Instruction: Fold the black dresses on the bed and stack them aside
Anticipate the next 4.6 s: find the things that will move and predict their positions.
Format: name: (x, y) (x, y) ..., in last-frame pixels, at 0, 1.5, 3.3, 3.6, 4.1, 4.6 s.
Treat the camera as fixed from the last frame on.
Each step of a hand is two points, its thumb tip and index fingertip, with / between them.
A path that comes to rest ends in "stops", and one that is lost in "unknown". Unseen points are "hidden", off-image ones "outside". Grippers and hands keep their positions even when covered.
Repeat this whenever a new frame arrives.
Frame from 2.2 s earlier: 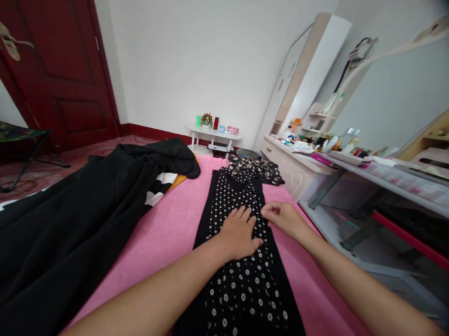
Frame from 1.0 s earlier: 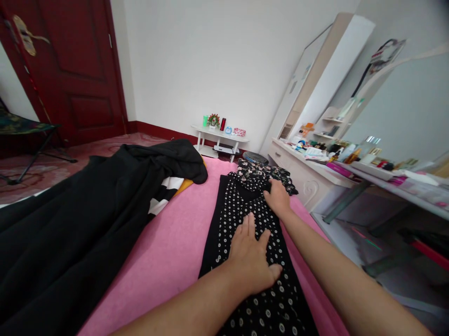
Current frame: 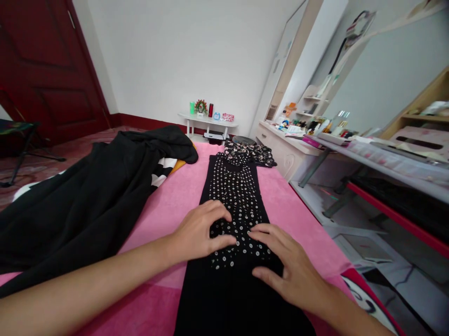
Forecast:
black dress with white polka-dot top: (237, 233) (240, 251) (243, 207) (231, 203) (231, 206) (251, 136)
left hand: (234, 239)/(232, 221) (195, 265)/(212, 269) (218, 176)/(216, 184) (208, 174)/(205, 174) (216, 176)/(212, 173) (213, 137)/(221, 124)

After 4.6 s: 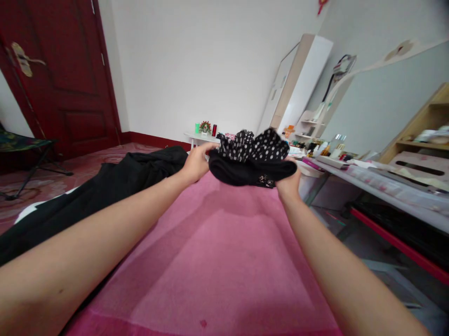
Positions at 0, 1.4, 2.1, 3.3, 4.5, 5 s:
black dress with white polka-dot top: (250, 161) (234, 204) stops
left hand: (214, 161)/(222, 150) (211, 211)/(218, 210) (220, 217)/(213, 221) (207, 188)/(204, 189) (231, 208)/(234, 188) (227, 208)/(243, 203)
right hand: (276, 166)/(278, 160) (260, 213)/(255, 207) (250, 212)/(257, 224) (228, 227)/(224, 215) (251, 197)/(253, 200) (256, 208)/(256, 208)

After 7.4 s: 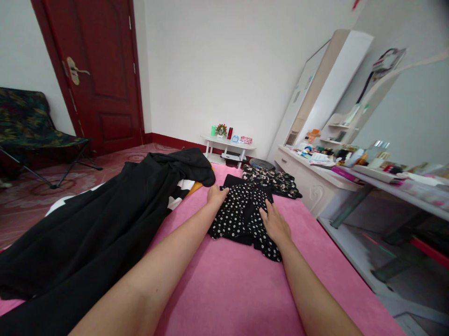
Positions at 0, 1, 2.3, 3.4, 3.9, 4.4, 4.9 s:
black dress with white polka-dot top: (243, 215) (242, 215) (248, 215) (259, 193) (265, 176) (266, 170) (263, 171)
left hand: (228, 189)/(222, 188) (236, 184)/(231, 188) (238, 207)/(233, 198) (207, 196)/(213, 191) (214, 199)/(220, 196) (216, 202)/(224, 202) (217, 203)/(225, 203)
right hand: (262, 208)/(267, 201) (263, 209)/(268, 201) (265, 213)/(274, 202) (278, 193)/(273, 183) (278, 178)/(273, 168) (263, 166)/(263, 161) (258, 160)/(257, 161)

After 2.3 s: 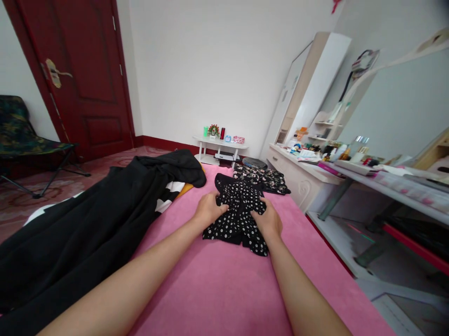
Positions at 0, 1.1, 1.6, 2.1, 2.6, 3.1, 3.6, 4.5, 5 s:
black dress with white polka-dot top: (237, 213) (249, 193) (257, 175) (257, 170) (253, 170) (254, 171) (258, 172) stops
left hand: (226, 206)/(222, 197) (196, 197)/(202, 192) (204, 200)/(209, 196) (206, 202)/(213, 202) (207, 204)/(214, 203) (205, 203)/(211, 201) (205, 204)/(212, 202) (212, 212)/(215, 208) (212, 212)/(214, 207)
right hand: (253, 210)/(262, 199) (264, 190)/(260, 181) (266, 176)/(262, 166) (252, 165)/(252, 160) (246, 159)/(246, 160) (231, 166)/(237, 161) (221, 203)/(225, 195) (219, 223)/(225, 211) (219, 222)/(224, 211)

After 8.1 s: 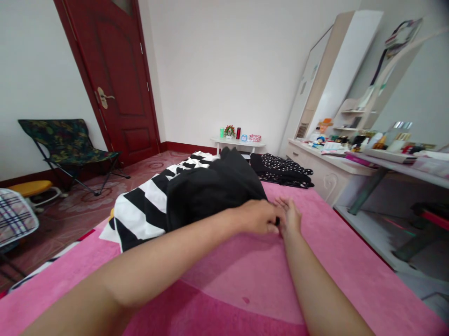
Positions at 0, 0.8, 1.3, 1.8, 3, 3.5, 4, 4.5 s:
black long-sleeved dress with gold trim: (214, 191) (218, 223) (225, 208) (217, 213) (238, 246) (294, 215) (288, 209) (282, 206)
left hand: (276, 229)/(284, 225) (341, 324)/(327, 319) (204, 229)/(217, 212) (195, 171)/(204, 165) (222, 217)/(239, 196) (219, 221)/(226, 207) (244, 207)/(246, 205) (212, 162)/(207, 164)
right hand: (290, 198)/(281, 198) (263, 193)/(259, 187) (244, 217)/(247, 200) (284, 283)/(294, 295) (245, 220)/(240, 209) (302, 199)/(299, 201) (299, 269)/(277, 232) (351, 221)/(344, 213)

